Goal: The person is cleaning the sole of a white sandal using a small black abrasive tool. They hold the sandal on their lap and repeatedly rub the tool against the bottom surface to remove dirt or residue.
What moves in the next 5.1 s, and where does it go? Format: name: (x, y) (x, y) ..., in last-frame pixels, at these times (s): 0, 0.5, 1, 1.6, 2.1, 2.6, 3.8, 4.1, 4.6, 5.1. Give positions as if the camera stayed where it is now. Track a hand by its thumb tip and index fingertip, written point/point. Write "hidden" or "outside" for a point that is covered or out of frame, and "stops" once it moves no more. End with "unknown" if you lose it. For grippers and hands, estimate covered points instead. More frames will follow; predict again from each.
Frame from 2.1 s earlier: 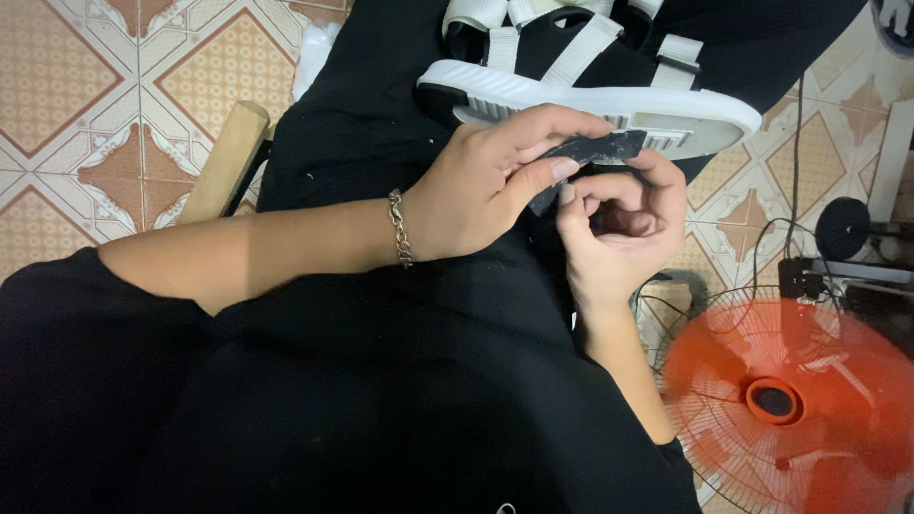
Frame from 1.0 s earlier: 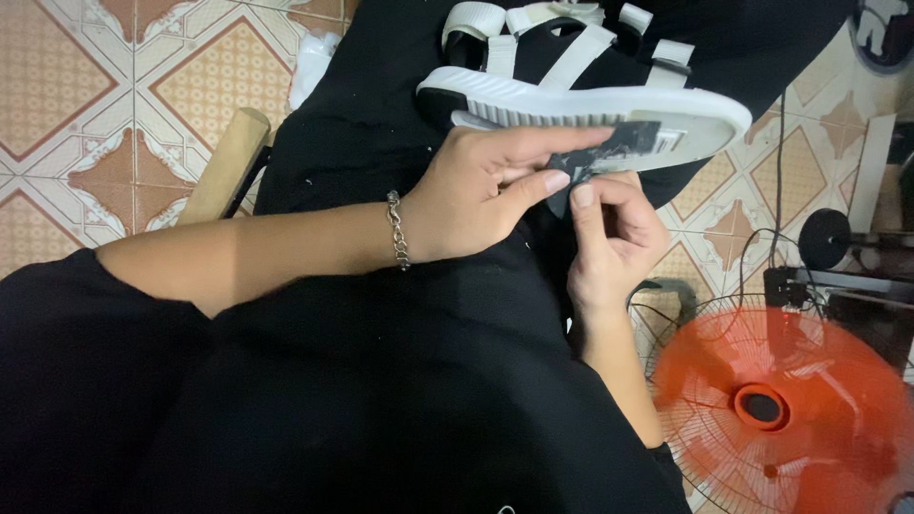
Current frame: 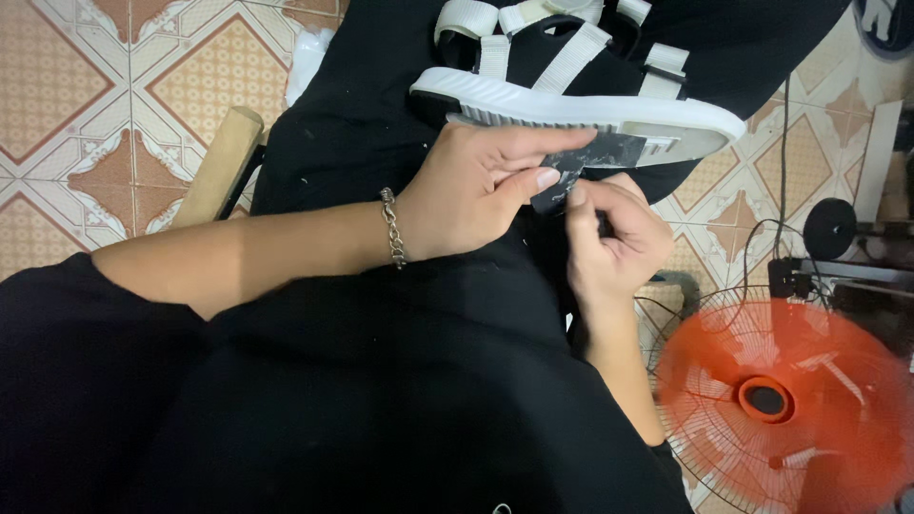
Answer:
right hand: (575, 185)/(567, 195) (575, 193)/(577, 193) (581, 190)/(578, 202) (591, 192)/(586, 196) (593, 192)/(588, 192) (596, 195)/(593, 188) (581, 188)/(575, 179) (573, 187)/(567, 193) (578, 182)/(572, 197) (583, 183)/(578, 192)

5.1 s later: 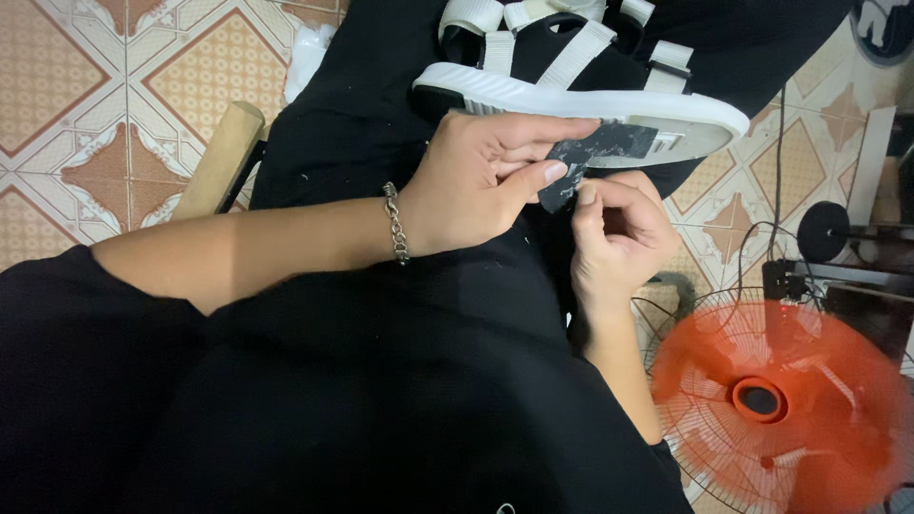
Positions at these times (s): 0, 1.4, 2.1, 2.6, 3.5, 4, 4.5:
black U-shaped rubber piece: (578, 150) (579, 156) (586, 156) (576, 152) (578, 146) (568, 128) (579, 148)
left hand: (560, 171)/(590, 126) (556, 170)/(592, 131) (562, 173)/(596, 134) (552, 169)/(587, 127) (558, 164)/(589, 117) (558, 147)/(581, 99) (562, 169)/(593, 124)
right hand: (586, 184)/(581, 192) (577, 176)/(573, 188) (585, 180)/(579, 191) (579, 180)/(579, 188) (589, 186)/(587, 191) (601, 181)/(596, 175) (574, 182)/(572, 187)

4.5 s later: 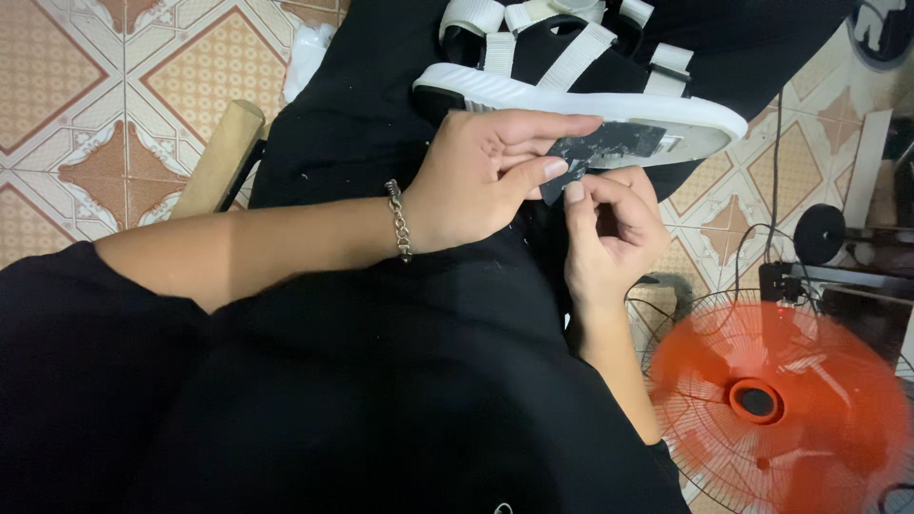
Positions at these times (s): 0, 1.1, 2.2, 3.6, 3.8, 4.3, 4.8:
white strapped sandal: (580, 90) (580, 90) (580, 90) (512, 115) (481, 30) (518, 123) (523, 195)
black U-shaped rubber piece: (578, 148) (576, 149) (543, 87) outside outside outside (605, 149)
small white cotton wad: hidden hidden (520, 179) hidden (515, 177) (710, 209) (720, 119)
left hand: (562, 169)/(593, 124) (560, 168)/(593, 126) (532, 89)/(544, 49) outside outside (545, 27)/(570, 9) (595, 149)/(637, 84)
right hand: (574, 182)/(571, 187) (566, 183)/(572, 174) (576, 170)/(575, 147) (685, 206)/(697, 217) (525, 180)/(540, 161) (698, 205)/(724, 214) (688, 119)/(735, 100)

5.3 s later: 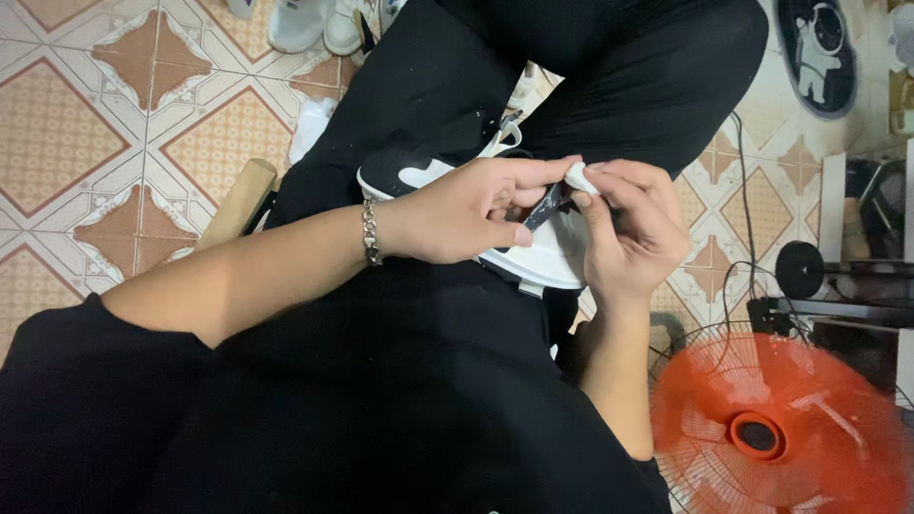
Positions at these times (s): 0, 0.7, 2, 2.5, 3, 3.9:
black U-shaped rubber piece: (550, 204) (544, 206) (533, 220) (531, 222) (529, 230) (525, 223)
small white cotton wad: (580, 178) (566, 185) (547, 194) (545, 195) (518, 218) (531, 202)
left hand: (535, 235)/(588, 157) (519, 230)/(575, 156) (516, 241)/(569, 170) (526, 249)/(580, 177) (525, 248)/(578, 180) (521, 249)/(569, 187)
right hand: (574, 183)/(591, 170) (576, 184)/(577, 180) (559, 194)/(555, 194) (561, 185)/(555, 194) (536, 211)/(528, 221) (548, 192)/(539, 204)

